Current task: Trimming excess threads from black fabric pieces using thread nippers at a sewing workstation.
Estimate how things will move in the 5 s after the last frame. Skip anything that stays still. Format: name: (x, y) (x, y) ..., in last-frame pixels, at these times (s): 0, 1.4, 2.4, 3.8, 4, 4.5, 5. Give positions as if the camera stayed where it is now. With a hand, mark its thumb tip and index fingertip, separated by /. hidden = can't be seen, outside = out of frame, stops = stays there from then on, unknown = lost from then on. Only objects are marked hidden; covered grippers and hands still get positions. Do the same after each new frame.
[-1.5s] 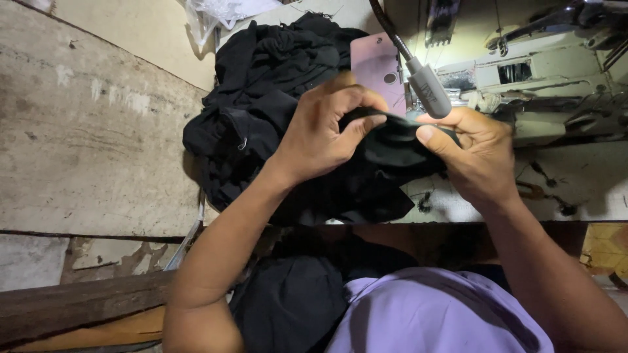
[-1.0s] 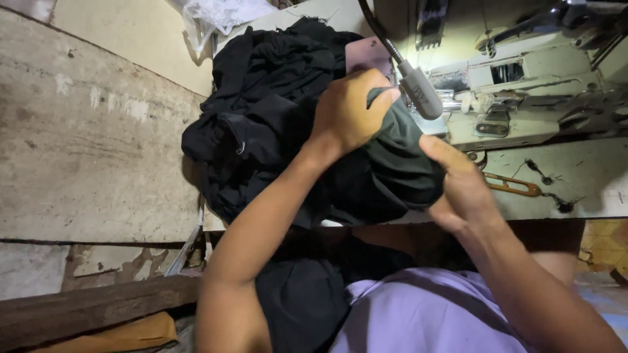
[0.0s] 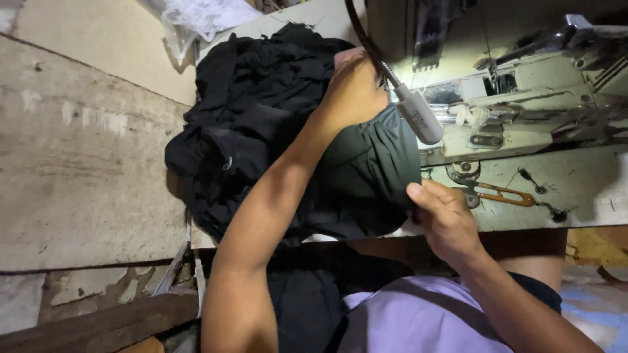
black fabric garment: (371, 169) (338, 170) (368, 176) (381, 182) (370, 173) (349, 160) (355, 176)
left hand: (379, 79)/(383, 78) (344, 202)/(331, 210) (402, 259)/(394, 259) (370, 136)/(384, 124) (360, 102)/(374, 95) (320, 166)/(312, 164) (371, 249)/(363, 252)
right hand: (410, 186)/(440, 208) (321, 203)/(316, 186) (424, 176)/(412, 178) (426, 199)/(417, 205) (414, 176)/(420, 197) (392, 185)/(377, 180) (397, 198)/(375, 197)

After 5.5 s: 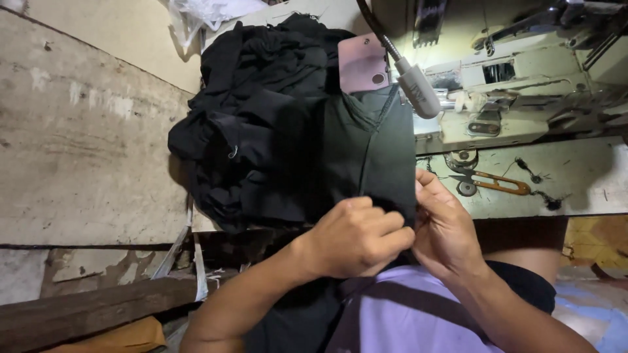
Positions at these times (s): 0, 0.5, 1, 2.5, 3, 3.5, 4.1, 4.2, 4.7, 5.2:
black fabric garment: (369, 152) (390, 165) (375, 142) (371, 158) (372, 156) (378, 134) (382, 146) (378, 147) (363, 140) (359, 149)
left hand: (406, 240)/(404, 235) (389, 148)/(400, 130) (361, 129)/(357, 133) (374, 249)/(372, 251) (386, 255)/(386, 255) (387, 189)/(403, 177) (364, 158)/(359, 148) (355, 163)/(347, 159) (349, 174)/(351, 157) (335, 177)/(333, 175)
right hand: (418, 182)/(409, 178) (427, 180)/(413, 181) (424, 147)/(412, 148) (417, 155)/(411, 145) (411, 162)/(401, 154) (414, 159)/(403, 165) (415, 156)/(406, 158) (415, 155)/(407, 157) (386, 179)/(375, 167) (369, 193)/(365, 178)

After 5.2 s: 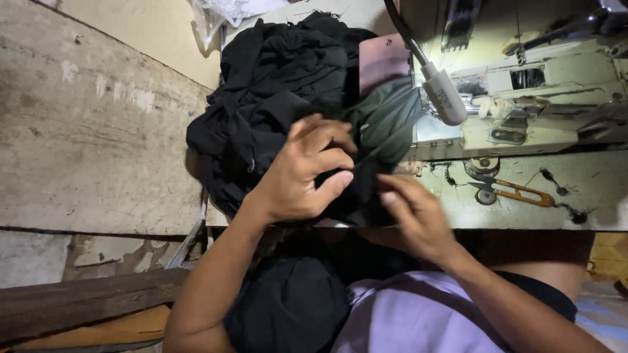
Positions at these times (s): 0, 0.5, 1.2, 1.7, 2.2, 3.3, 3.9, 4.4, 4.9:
black fabric garment: (375, 147) (385, 149) (390, 158) (403, 165) (395, 141) (385, 132) (405, 148) (400, 150) (388, 131)
left hand: (350, 174)/(349, 172) (393, 212)/(392, 210) (401, 238)/(397, 236) (398, 157)/(411, 138) (379, 155)/(369, 152) (359, 164)/(364, 159) (378, 149)/(386, 153) (387, 175)/(412, 136) (416, 179)/(418, 188)
right hand: (383, 192)/(379, 176) (424, 167)/(402, 171) (432, 170)/(419, 164) (429, 177)/(416, 176) (433, 152)/(422, 158) (433, 155)/(416, 140) (445, 237)/(447, 236) (433, 173)/(431, 170) (513, 186)/(524, 169)

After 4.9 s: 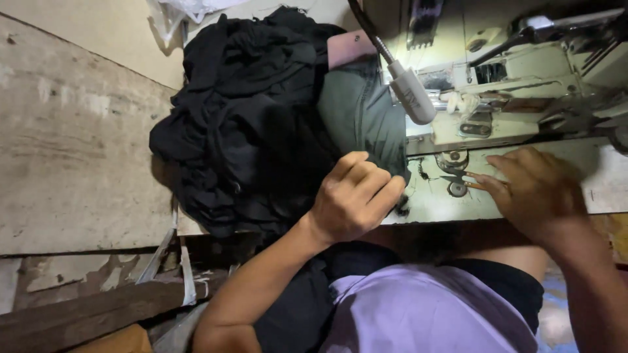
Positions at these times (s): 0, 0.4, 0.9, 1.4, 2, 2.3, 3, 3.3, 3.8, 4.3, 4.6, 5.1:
black fabric garment: (361, 127) (361, 129) (365, 125) (362, 123) (352, 127) (351, 120) (354, 125) (354, 125) (355, 138) (373, 138) (382, 124) (363, 97)
orange thread nippers: (481, 181) (471, 187) (445, 173) (420, 155) (430, 159) (421, 167) (420, 181) (408, 174) (411, 205) (443, 210) (451, 189) (448, 172)
left hand: (390, 176)/(393, 185) (401, 180)/(406, 177) (405, 177)/(405, 176) (403, 184)/(410, 178) (324, 167)/(351, 161) (348, 158)/(364, 148) (373, 162)/(381, 161) (376, 171)/(373, 175) (394, 237)/(398, 221) (363, 145)/(366, 154) (369, 145)/(391, 130) (362, 127)/(385, 129)
right hand: (484, 177)/(494, 159) (476, 196)/(488, 195) (428, 176)/(428, 164) (417, 159)/(417, 160) (407, 153)/(407, 159) (395, 164)/(396, 148) (391, 176)/(389, 166) (396, 168)/(396, 156) (399, 194)/(378, 180) (408, 199)/(408, 198) (416, 173)/(417, 170) (411, 160)/(412, 161)

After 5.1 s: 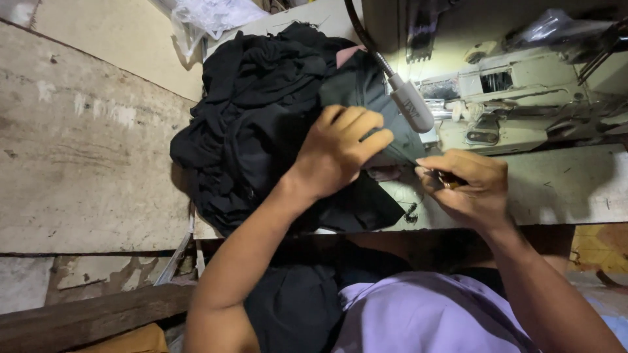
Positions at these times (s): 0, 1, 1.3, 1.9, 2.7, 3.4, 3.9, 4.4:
black fabric garment: (368, 108) (323, 108) (319, 106) (316, 106) (339, 107) (267, 114) (211, 120) (236, 102)
orange thread nippers: (444, 178) (461, 164) hidden hidden (383, 125) (453, 181) (477, 195) (477, 195)
left hand: (367, 137)/(390, 138) (379, 95)/(371, 85) (380, 88)/(381, 73) (377, 85)/(373, 93) (352, 126)/(356, 125) unknown
right hand: (416, 168)/(417, 169) (416, 154)/(405, 136) (414, 154)/(408, 140) (417, 139)/(425, 137) (390, 135)/(403, 131) (456, 174)/(466, 178) (282, 155)/(288, 131) (287, 42)/(288, 24)

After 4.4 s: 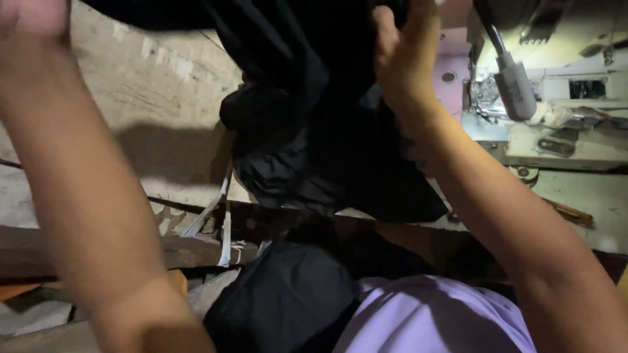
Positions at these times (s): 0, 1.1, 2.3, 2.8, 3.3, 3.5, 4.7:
black fabric garment: (314, 69) (371, 127) (350, 171) (381, 159) (429, 191) (448, 202) (457, 191)
right hand: (383, 13)/outside (397, 142)/(399, 145) (422, 185)/(424, 176) (476, 191)/(482, 191) (493, 184)/(491, 179) (497, 178)/(494, 175) (498, 148)/(492, 154)

